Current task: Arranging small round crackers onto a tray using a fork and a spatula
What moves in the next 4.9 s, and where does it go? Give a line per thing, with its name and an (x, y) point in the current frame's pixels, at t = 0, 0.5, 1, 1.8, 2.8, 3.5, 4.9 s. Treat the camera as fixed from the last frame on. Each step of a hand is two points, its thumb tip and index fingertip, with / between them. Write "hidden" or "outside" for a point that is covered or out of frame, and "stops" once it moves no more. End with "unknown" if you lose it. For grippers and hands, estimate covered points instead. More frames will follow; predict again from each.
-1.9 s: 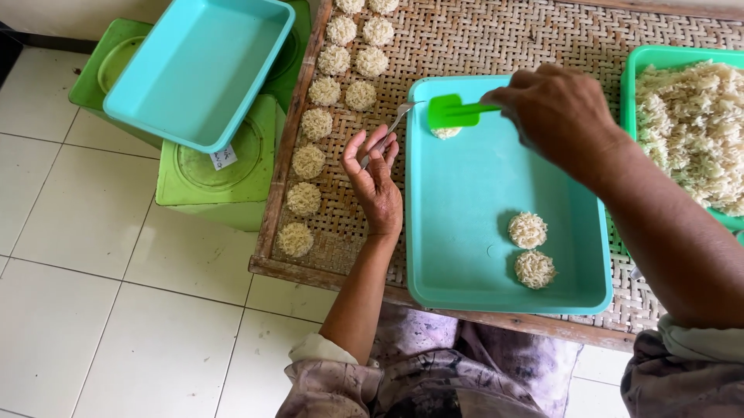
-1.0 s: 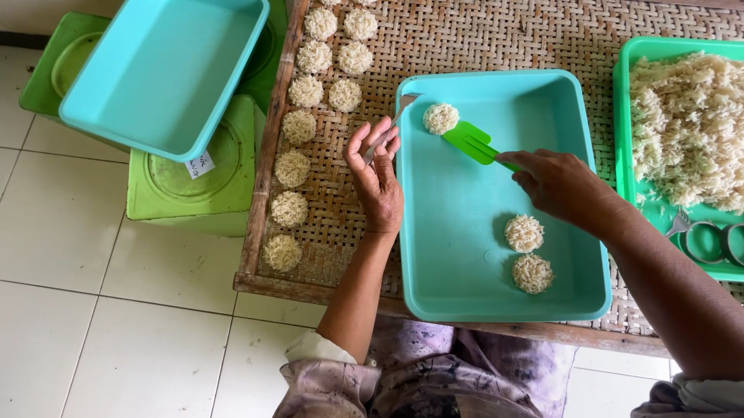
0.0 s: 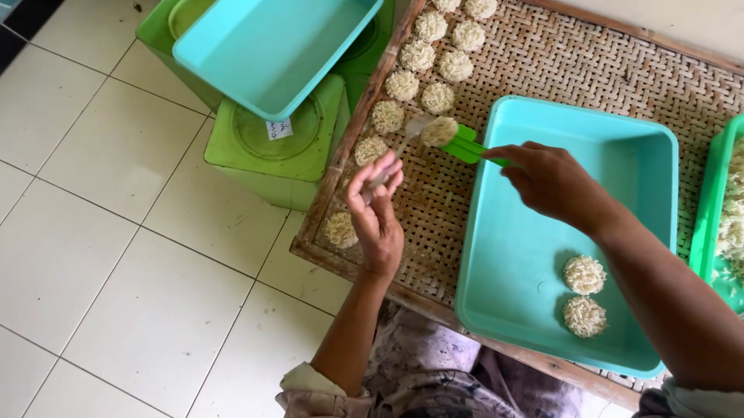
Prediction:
green plastic spatula: (471, 149) (450, 145) (478, 131) (429, 131) (425, 107) (453, 130) (457, 148)
metal fork: (395, 154) (413, 161) (393, 155) (364, 178) (369, 172) (386, 159) (392, 145)
round rice cracker: (438, 131) (415, 130) stops
left hand: (380, 187)/(372, 163) (401, 191)/(402, 168) (385, 183)/(383, 158) (363, 200)/(350, 179) (367, 197)/(359, 177) (371, 180)/(373, 168) (385, 169)/(378, 140)
right hand: (503, 171)/(482, 155) (477, 159)/(457, 148) (527, 146)/(504, 119) (489, 134)/(455, 122) (479, 88)/(455, 90) (501, 136)/(485, 124) (491, 167)/(482, 149)

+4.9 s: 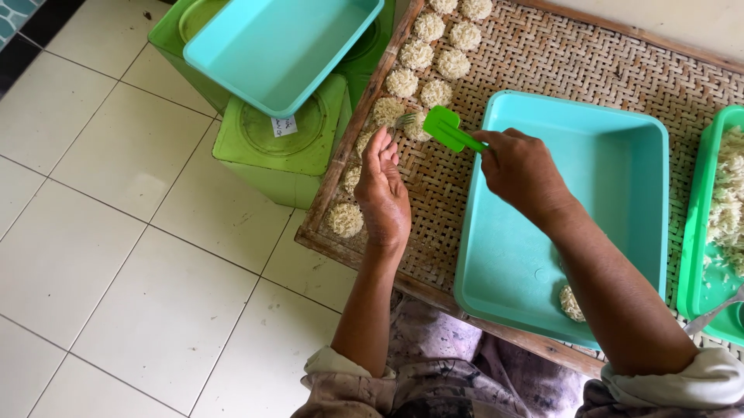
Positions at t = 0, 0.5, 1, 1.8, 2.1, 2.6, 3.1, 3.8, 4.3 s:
green plastic spatula: (456, 135) (456, 131) (458, 132) (453, 118) (448, 124) (446, 128) (454, 124) (457, 120) (444, 127)
metal fork: (393, 131) (400, 131) (399, 129) (396, 132) (390, 130) (390, 129) (382, 125) (381, 137) (362, 149)
left hand: (386, 155)/(379, 127) (391, 151)/(383, 123) (389, 149)/(379, 119) (376, 149)/(360, 118) (376, 135)/(357, 98) (381, 134)/(369, 100) (367, 133)/(340, 100) (357, 154)/(339, 124) (343, 164)/(323, 136)
right hand: (489, 152)/(479, 136) (490, 148)/(478, 133) (490, 150)/(480, 136) (493, 137)/(480, 118) (499, 140)/(478, 125) (501, 140)/(479, 129) (496, 132)/(481, 126) (502, 128)/(486, 119) (488, 132)/(472, 125)

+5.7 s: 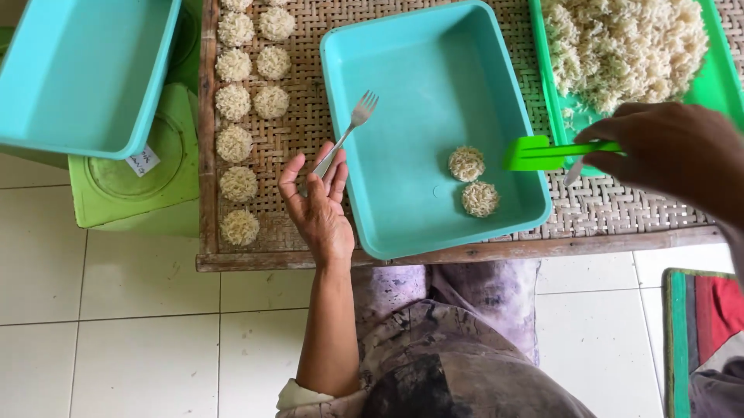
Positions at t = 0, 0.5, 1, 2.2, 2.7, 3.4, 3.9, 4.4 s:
green plastic spatula: (552, 152) (491, 131) (430, 168) (441, 88) (392, 57) (418, 44) (400, 66) (413, 72)
metal fork: (344, 136) (342, 139) (337, 152) (319, 123) (323, 126) (317, 112) (320, 107) (333, 104)
round rice cracker: (466, 164) (405, 170) (384, 225) (370, 68) (362, 75) stops
left hand: (314, 175)/(301, 160) (311, 178)/(298, 162) (312, 182)/(299, 166) (296, 162)/(280, 146) (304, 160)/(287, 142) (303, 145)/(281, 122) (307, 140)/(283, 113) (320, 130)/(298, 103)
right hand: (592, 159)/(591, 141) (530, 134)/(526, 118) (472, 159)/(459, 156) (485, 86)/(471, 81) (426, 48)/(412, 43) (468, 30)/(448, 26) (450, 53)/(431, 53) (457, 63)/(439, 58)

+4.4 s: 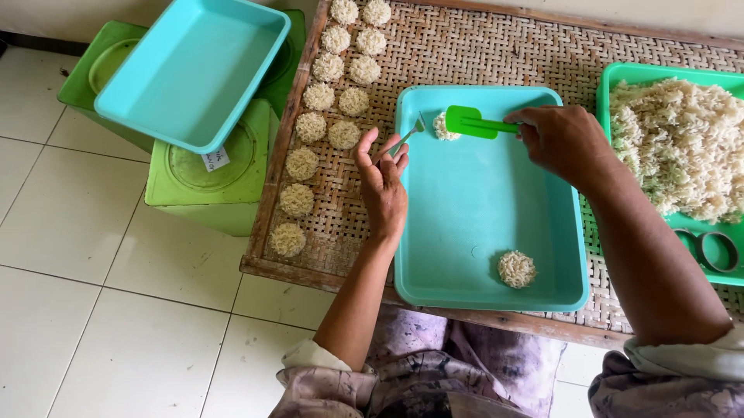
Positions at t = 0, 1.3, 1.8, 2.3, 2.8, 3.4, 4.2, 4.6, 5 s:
green plastic spatula: (482, 125) (479, 135) (518, 139) (484, 136) (466, 136) (360, 168) (376, 137) (356, 151) (349, 150)
metal fork: (405, 138) (397, 137) (397, 126) (405, 127) (334, 132) (307, 203) (290, 207) (302, 224) (299, 223)
round rice cracker: (446, 125) (446, 125) (446, 125) (450, 119) (429, 122) (326, 168) (338, 170) stops
left hand: (388, 158)/(374, 132) (382, 159)/(368, 132) (379, 151)/(367, 127) (378, 148)/(358, 119) (304, 163)/(274, 139) (284, 228)/(260, 201) (265, 238)/(247, 217) (280, 249)/(265, 228) (273, 251)/(261, 230)
right hand: (526, 125)/(509, 118) (527, 132)/(508, 127) (566, 149)/(546, 141) (520, 159)/(501, 142) (508, 163)/(490, 144) (397, 173)/(375, 169) (423, 145)/(404, 126) (410, 152)/(377, 139) (404, 140)/(370, 139)

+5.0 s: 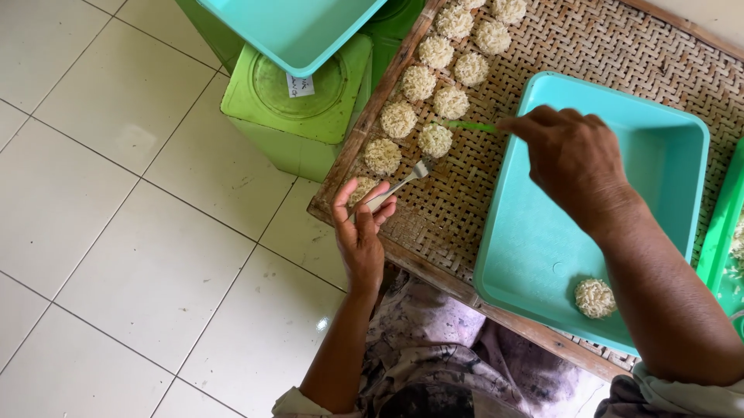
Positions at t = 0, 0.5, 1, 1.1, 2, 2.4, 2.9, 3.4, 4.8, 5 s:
green plastic spatula: (474, 125) (457, 126) (646, 217) (685, 275) (628, 282) (664, 153) (620, 118) (586, 122) (642, 122) (633, 122)
metal fork: (396, 186) (393, 185) (440, 182) (476, 194) (519, 206) (523, 201) (517, 202) (511, 202) (560, 125) (560, 119)
round rice cracker: (595, 298) (595, 298) (595, 298) (595, 298) (563, 222) (580, 118) (572, 130) stops
left hand: (363, 207)/(355, 181) (363, 204)/(357, 182) (396, 215)/(384, 189) (439, 218)/(429, 193) (481, 223)/(479, 195) (482, 218)/(476, 190) (480, 218)/(475, 191) (477, 219)/(474, 190) (537, 133)/(532, 102) (526, 128)/(527, 95)
right hand: (543, 133)/(503, 120) (519, 127)/(483, 124) (733, 240)/(706, 231) outside (702, 302)/(675, 288) (725, 175)/(705, 157) (685, 119)/(660, 113) (642, 114)/(618, 109) (699, 122)/(674, 117) (691, 137)/(664, 129)

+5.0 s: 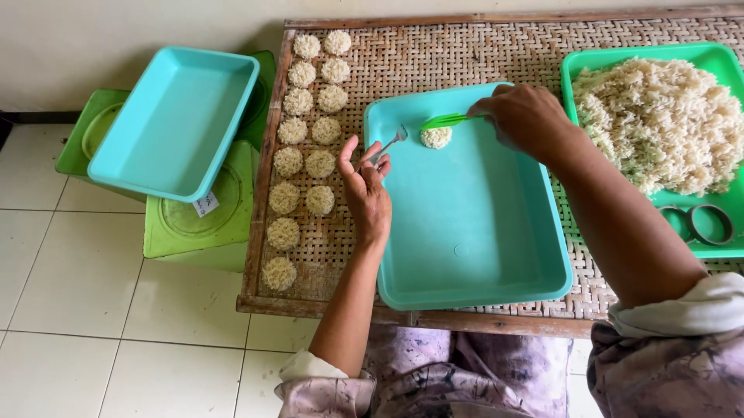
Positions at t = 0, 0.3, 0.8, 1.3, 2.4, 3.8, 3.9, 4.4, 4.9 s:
green plastic spatula: (449, 120) (495, 155) (469, 156) (437, 149) (343, 244) (342, 221) (334, 220) (339, 216) (331, 212)
metal fork: (387, 145) (383, 145) (384, 147) (379, 151) (304, 282) (286, 306) (286, 305) (280, 310) (282, 312)
round rice cracker: (436, 135) (436, 135) (436, 135) (415, 128) (322, 235) (307, 244) stops
left hand: (365, 164)/(352, 138) (365, 163)/(356, 137) (366, 167)/(354, 139) (361, 173)/(344, 145) (287, 310)/(274, 285) (270, 340)/(259, 321) (269, 339)/(259, 318) (263, 349)/(250, 331) (265, 354)/(252, 335)
right hand: (492, 114)/(474, 115) (547, 156)/(527, 156) (507, 180)/(492, 165) (464, 170)/(449, 153) (375, 244)/(355, 240) (386, 221)/(366, 213) (379, 221)/(361, 214) (402, 211)/(368, 206) (390, 203)/(358, 203)

